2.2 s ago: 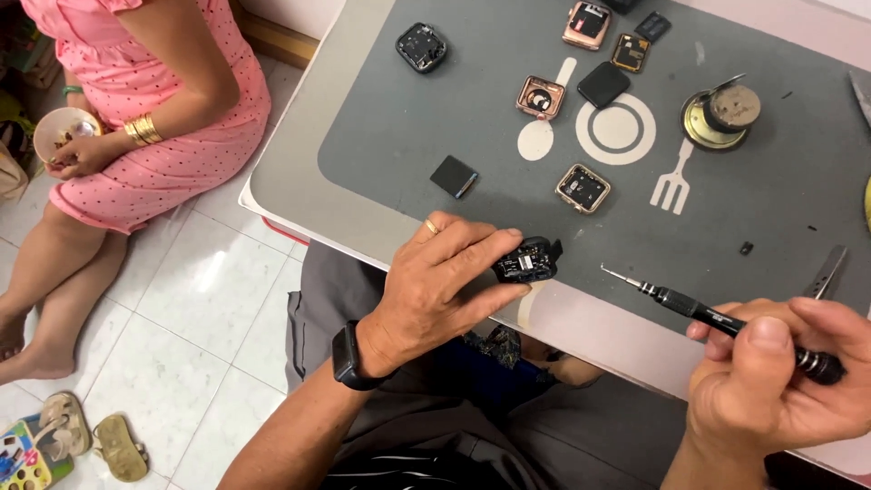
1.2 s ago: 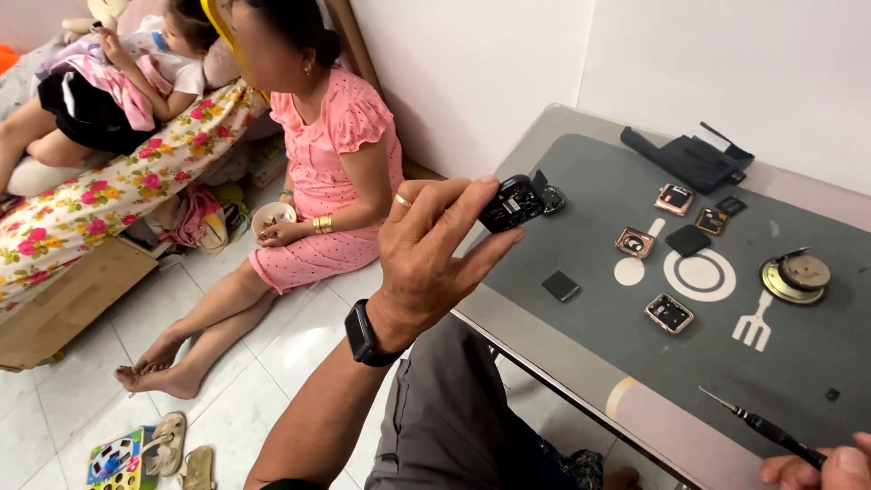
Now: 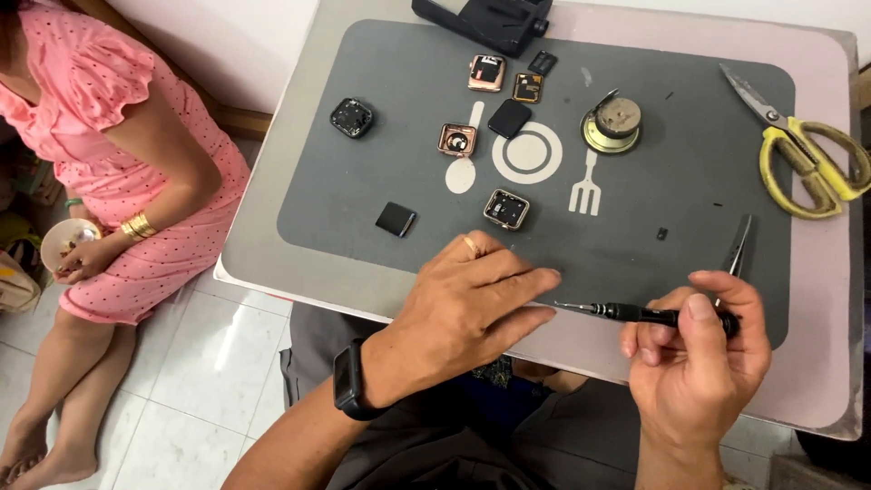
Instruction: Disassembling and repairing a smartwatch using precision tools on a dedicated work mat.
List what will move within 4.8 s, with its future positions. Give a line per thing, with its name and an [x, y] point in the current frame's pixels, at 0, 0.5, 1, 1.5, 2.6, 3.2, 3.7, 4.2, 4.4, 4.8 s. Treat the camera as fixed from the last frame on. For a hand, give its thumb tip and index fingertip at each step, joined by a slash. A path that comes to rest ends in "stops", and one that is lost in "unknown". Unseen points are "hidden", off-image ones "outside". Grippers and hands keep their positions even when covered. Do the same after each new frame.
black opened smartwatch module with white label: hidden hidden hidden hidden [501, 293] [432, 227] [178, 235] [15, 309] outside [51, 242]
black precision screwdriver: [645, 314] [645, 313] [639, 322] [625, 328] [627, 317] [651, 305] [636, 282] [639, 247] [646, 251] [646, 265]
left hand: [555, 310]/[554, 276] [557, 296]/[552, 289] [546, 283]/[543, 284] [531, 269]/[522, 280] [508, 316]/[495, 266] [440, 242]/[406, 200] [250, 245]/[30, 199] [125, 319]/outside [100, 325]/outside [154, 274]/outside
right hand: [693, 299]/[695, 284] [690, 297]/[690, 283] [678, 312]/[691, 299] [657, 323]/[676, 313] [644, 310]/[682, 291] [671, 298]/[709, 282] [662, 267]/[674, 262] [647, 251]/[635, 255] [653, 252]/[644, 254] [670, 256]/[685, 255]

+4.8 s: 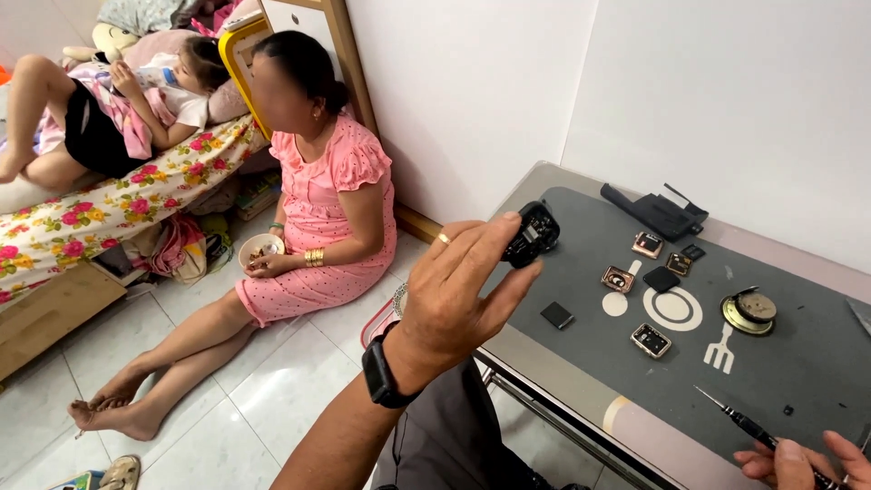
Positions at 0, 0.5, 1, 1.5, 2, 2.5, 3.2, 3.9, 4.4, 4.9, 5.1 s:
black opened smartwatch module with white label: [531, 234] [595, 376] [605, 375] [557, 268] [532, 230] [542, 243] [605, 309] [610, 324] [611, 327] [626, 384] [611, 385]
black precision screwdriver: [765, 438] [786, 460] [782, 463] [768, 465] [749, 446] [767, 451] [773, 457] stops
left hand: [541, 262]/[516, 221] [594, 395]/[595, 359] [595, 387]/[607, 369] [550, 294]/[561, 261] [503, 243]/[550, 230] [513, 249]/[563, 239] [578, 302]/[618, 336] [585, 316]/[619, 341] [586, 320]/[618, 343] [615, 405]/[621, 366] [605, 403]/[612, 359]
right hand: [792, 436]/[807, 442] [807, 464]/[846, 458] [805, 469]/[841, 460] [800, 469]/[803, 469] [773, 437]/[775, 426] [785, 459]/[774, 450] [798, 455]/[831, 458] [794, 462]/[832, 457] [793, 459]/[830, 456] [796, 460]/[835, 459] [800, 463]/[837, 460]

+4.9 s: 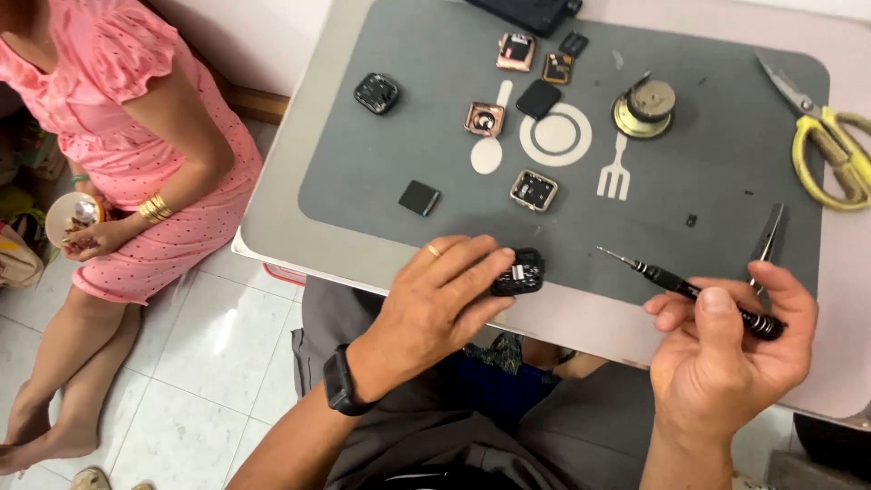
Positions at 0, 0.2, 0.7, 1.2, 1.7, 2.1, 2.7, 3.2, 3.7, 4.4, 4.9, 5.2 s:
black opened smartwatch module with white label: [517, 272] [504, 272] [515, 274] [530, 273] [523, 261] [523, 253] [522, 251] [522, 251] [520, 251] stops
black precision screwdriver: [689, 290] [690, 290] [687, 296] [639, 305] [624, 271] [606, 266] [583, 252] [574, 248] [567, 245] [557, 241] [571, 231] [576, 230]
left hand: [510, 300]/[506, 253] [502, 295]/[497, 241] [506, 296]/[515, 248] [532, 300]/[524, 245] [520, 286]/[520, 232] [522, 277]/[517, 224] stops
right hand: [714, 287]/[754, 270] [718, 289]/[756, 271] [713, 295]/[753, 276] [651, 296]/[695, 282] [611, 266]/[612, 250] [608, 264]/[608, 260] [583, 234]/[582, 242] [580, 234]/[576, 240] [558, 242]/[550, 229] [538, 239]/[543, 226] [550, 232]/[550, 220] [552, 238]/[561, 217]

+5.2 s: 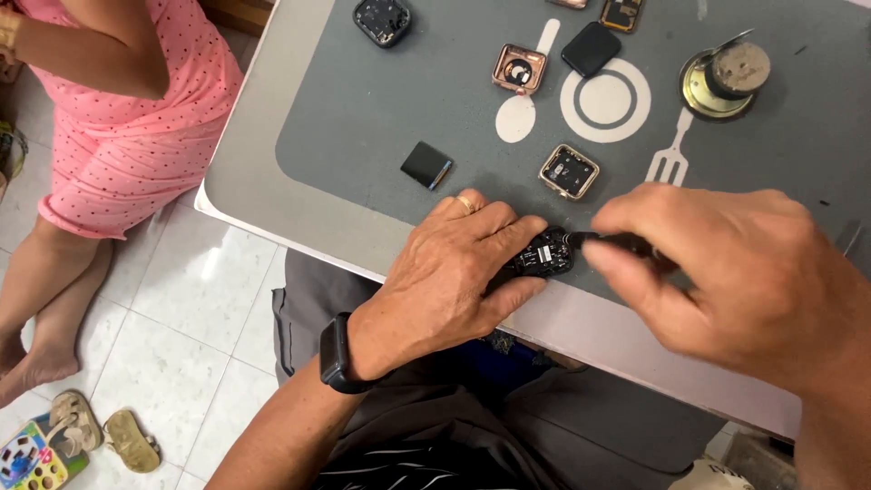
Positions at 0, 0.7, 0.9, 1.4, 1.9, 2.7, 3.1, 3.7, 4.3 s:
black precision screwdriver: [629, 245] [639, 252] [634, 250] [623, 257] [620, 250] [618, 245] [619, 235] [631, 243] [702, 267]
right hand: [595, 249]/[612, 226] [599, 246]/[630, 241] [623, 239]/[607, 224] [608, 246]/[593, 232] [609, 233]/[597, 235] [630, 224]/[614, 206] [626, 215]/[605, 177] [582, 225]/[613, 203] [668, 247]/[718, 232]

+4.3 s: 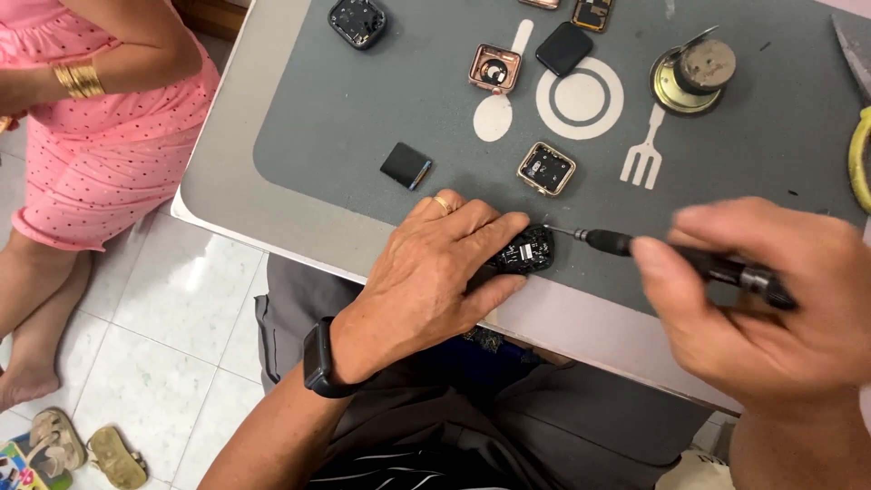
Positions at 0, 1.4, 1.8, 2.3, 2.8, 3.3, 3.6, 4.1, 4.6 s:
black precision screwdriver: [670, 256] [692, 267] [621, 237] [615, 234] [613, 236] [608, 234] [603, 234] [578, 222] [601, 217]
right hand: [638, 237]/[684, 221] [661, 243]/[702, 212] [585, 197]/[581, 194] [582, 201]/[579, 190] [581, 204]/[578, 194] [579, 202]/[576, 196] [575, 201]/[570, 197] [563, 211]/[558, 191] [574, 213]/[569, 200]

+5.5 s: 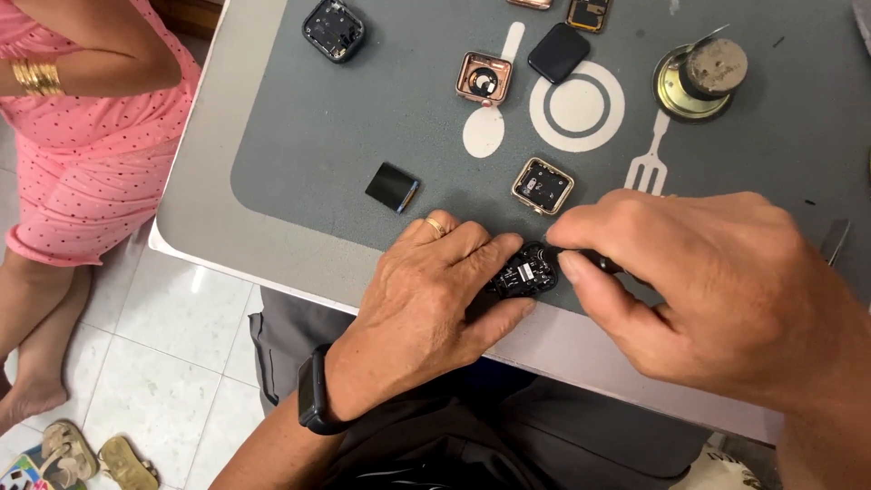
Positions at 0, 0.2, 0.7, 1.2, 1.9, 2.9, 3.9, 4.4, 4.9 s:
black precision screwdriver: [602, 261] [599, 260] [596, 265] [574, 259] [572, 252] [604, 252] [632, 278] [641, 292] [696, 318]
right hand: [578, 243]/[569, 243] [578, 242]/[569, 241] [575, 244]/[566, 248] [546, 246]/[562, 251] [549, 251]/[540, 219] [580, 222]/[591, 240] [618, 254]/[615, 239] [632, 268]/[626, 251] [714, 319]/[722, 291]

